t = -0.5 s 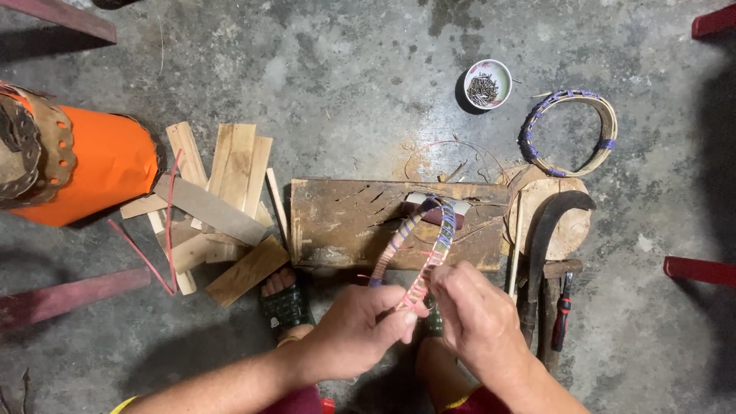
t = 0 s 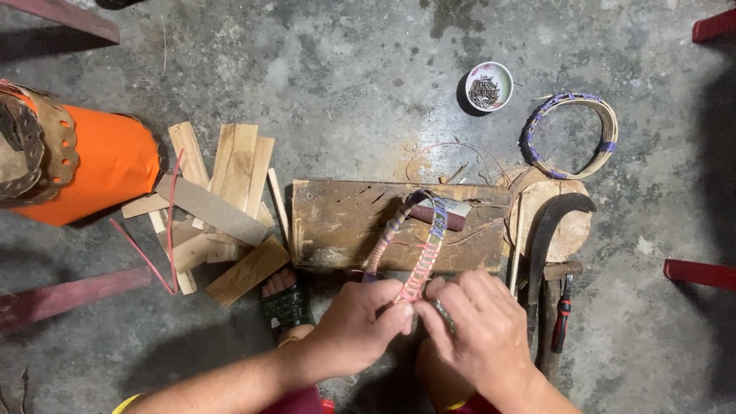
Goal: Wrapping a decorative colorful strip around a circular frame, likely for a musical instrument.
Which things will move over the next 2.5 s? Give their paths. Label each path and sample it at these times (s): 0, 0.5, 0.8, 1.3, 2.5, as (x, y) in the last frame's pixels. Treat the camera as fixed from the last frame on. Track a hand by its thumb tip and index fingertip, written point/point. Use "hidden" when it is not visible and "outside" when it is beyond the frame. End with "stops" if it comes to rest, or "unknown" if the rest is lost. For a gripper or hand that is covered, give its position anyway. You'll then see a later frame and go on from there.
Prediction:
bamboo hoop with pink and purple wrapping: (405, 251) (396, 238) (422, 255) (419, 253) (385, 230)
left hand: (405, 311)/(404, 328) (403, 305)/(402, 321) (405, 310)/(418, 319) (405, 310)/(413, 320) (410, 306)/(420, 300)
right hand: (421, 298)/(433, 293) (427, 326)/(416, 329) (439, 295)/(417, 268) (416, 305)/(415, 302) (428, 311)/(424, 324)

